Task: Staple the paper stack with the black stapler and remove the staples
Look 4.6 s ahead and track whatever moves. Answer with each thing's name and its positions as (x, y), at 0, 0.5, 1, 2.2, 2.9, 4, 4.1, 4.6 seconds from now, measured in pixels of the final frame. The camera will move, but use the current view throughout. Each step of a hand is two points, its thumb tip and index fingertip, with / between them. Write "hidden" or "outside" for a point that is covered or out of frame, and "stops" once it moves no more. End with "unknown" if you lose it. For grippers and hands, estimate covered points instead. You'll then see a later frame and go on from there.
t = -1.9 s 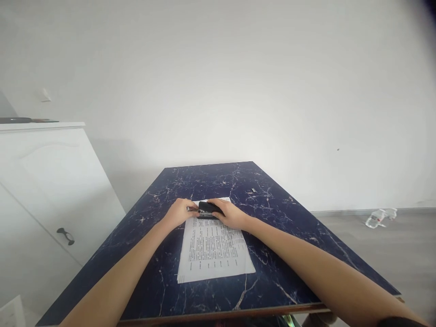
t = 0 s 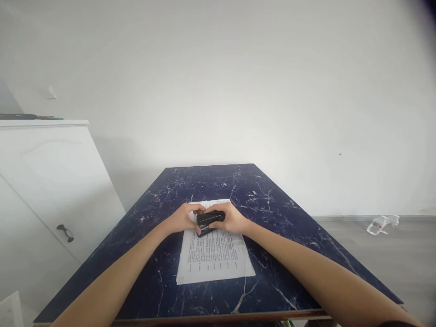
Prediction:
black stapler: (211, 222) (219, 204) (241, 193) (231, 204) (229, 209) stops
stack of printed paper: (214, 243) (214, 242) (201, 230) (193, 213) (191, 211) (191, 205) (190, 212) (192, 209)
left hand: (204, 234)/(208, 217) (203, 211)/(205, 203) (188, 201)/(193, 194) (177, 192)/(177, 185) (175, 193)/(178, 186) (173, 189)/(174, 184) (173, 190)/(174, 184) (177, 191)/(177, 186)
right hand: (209, 227)/(203, 214) (218, 207)/(217, 198) (240, 195)/(241, 189) (229, 209)/(226, 202) (227, 216)/(223, 210) stops

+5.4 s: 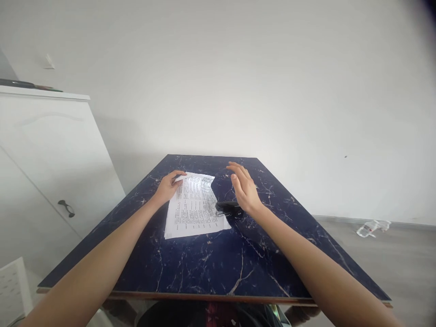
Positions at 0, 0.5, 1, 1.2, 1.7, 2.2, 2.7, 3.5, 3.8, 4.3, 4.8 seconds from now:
black stapler: (229, 209) (229, 209) (228, 212) (225, 209) (237, 199) (239, 197) (225, 192) (255, 213) (255, 214) (194, 212) (182, 208)
stack of printed paper: (195, 206) (195, 205) (195, 208) (193, 207) (192, 215) (192, 215) (204, 230) (248, 230) (249, 232) (182, 237) (169, 233)
left hand: (182, 180)/(186, 176) (183, 180)/(186, 176) (183, 181)/(187, 176) (182, 182)/(186, 176) (188, 192)/(191, 187) (198, 205)/(203, 196) (201, 194)/(205, 196) (183, 181)/(185, 186) (152, 173)/(154, 176) (133, 178)/(136, 178) (137, 177)/(140, 177)
right hand: (233, 176)/(224, 169) (228, 179)/(222, 164) (208, 200)/(206, 194) (216, 202)/(220, 209) (234, 205)/(239, 202) (250, 181)/(251, 182) (221, 196)/(225, 196) unknown

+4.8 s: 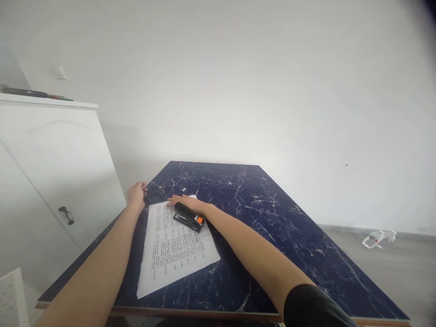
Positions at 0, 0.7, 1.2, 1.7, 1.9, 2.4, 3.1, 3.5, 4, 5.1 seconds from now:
black stapler: (189, 217) (234, 221) (226, 210) (225, 210) (225, 209) (224, 209) (223, 208) (224, 210) (226, 196) (225, 216)
stack of printed paper: (176, 243) (228, 239) (228, 243) (247, 242) stops
left hand: (142, 185)/(145, 185) (210, 208)/(211, 208) (208, 221)/(211, 206) (216, 218)/(217, 207) (214, 218)/(215, 206) (212, 211)/(210, 200) (188, 196)/(190, 191) (191, 195)/(194, 194) (192, 183)/(210, 189) (222, 203)/(224, 192)
right hand: (175, 207)/(166, 203) (223, 197)/(221, 184) (229, 218)/(227, 209) (235, 206)/(229, 202) (241, 209)/(235, 204) (233, 205)/(228, 202) (226, 216)/(227, 211) (228, 216)/(229, 212) (237, 201)/(227, 199) (223, 210)/(223, 195)

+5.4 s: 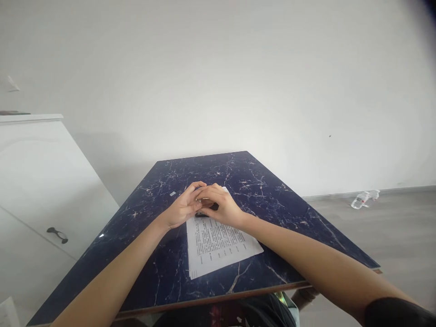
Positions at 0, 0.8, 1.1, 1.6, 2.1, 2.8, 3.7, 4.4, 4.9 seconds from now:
black stapler: (208, 208) (212, 208) (212, 208) (212, 208) (212, 208) (212, 208) (208, 207) (239, 186) (228, 201)
stack of printed paper: (220, 234) (220, 234) (220, 234) (220, 234) (220, 234) (220, 234) (220, 234) (204, 227) (185, 226)
left hand: (204, 202)/(207, 186) (175, 195)/(176, 196) (180, 193)/(178, 194) (190, 194)/(192, 194) (196, 212)/(197, 209) (196, 214)/(197, 210) (203, 215)/(202, 204) (190, 200)/(191, 190) (183, 194)/(182, 191)
right hand: (201, 208)/(197, 203) (257, 179)/(259, 178) (251, 175)/(253, 174) (249, 177)/(249, 179) (247, 180)/(246, 182) (247, 181)/(246, 183) (203, 214)/(207, 210) (235, 187)/(238, 186) (223, 205)/(227, 203)

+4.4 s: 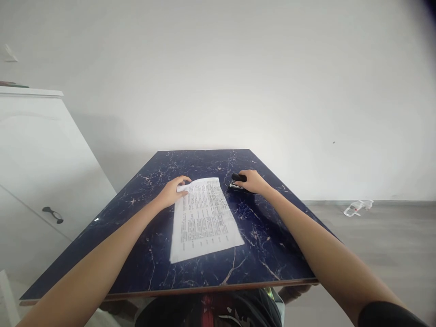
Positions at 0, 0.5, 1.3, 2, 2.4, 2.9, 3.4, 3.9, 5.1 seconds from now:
black stapler: (238, 183) (227, 197) (222, 201) (221, 201) (217, 198) (215, 199) (220, 196) (225, 193) (273, 212)
stack of printed paper: (204, 219) (187, 216) (184, 202) (182, 199) (184, 199) (184, 198) (183, 200) (185, 203) (253, 213)
left hand: (189, 192)/(191, 182) (182, 185)/(182, 182) (176, 180)/(175, 173) (173, 175)/(171, 169) (174, 177)/(173, 170) (173, 177)/(173, 170) (174, 177)/(174, 171) (175, 180)/(176, 174) unknown
right hand: (235, 183)/(238, 182) (222, 200)/(226, 198) (220, 205)/(220, 202) (215, 207)/(215, 202) (211, 188)/(212, 197) (209, 194)/(214, 201) (206, 196)/(213, 201) (221, 196)/(227, 194) (266, 196)/(259, 194)

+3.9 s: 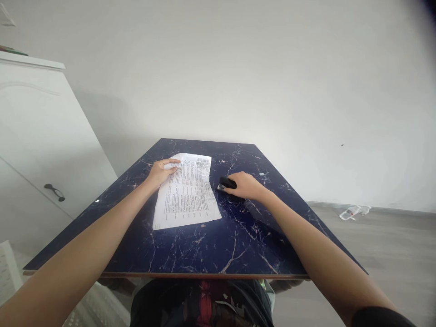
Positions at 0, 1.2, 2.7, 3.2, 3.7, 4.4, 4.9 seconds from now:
black stapler: (228, 185) (275, 208) (180, 201) (229, 209) (231, 209) (213, 194) (213, 186)
stack of printed paper: (187, 192) (255, 207) (162, 209) (212, 210) (214, 211) (214, 211) (211, 207)
right hand: (225, 188)/(231, 187) (272, 192)/(263, 189) (161, 190)/(154, 182) (206, 193)/(198, 186) (227, 196)/(230, 197) (215, 195)/(213, 192) (214, 187)/(210, 183)

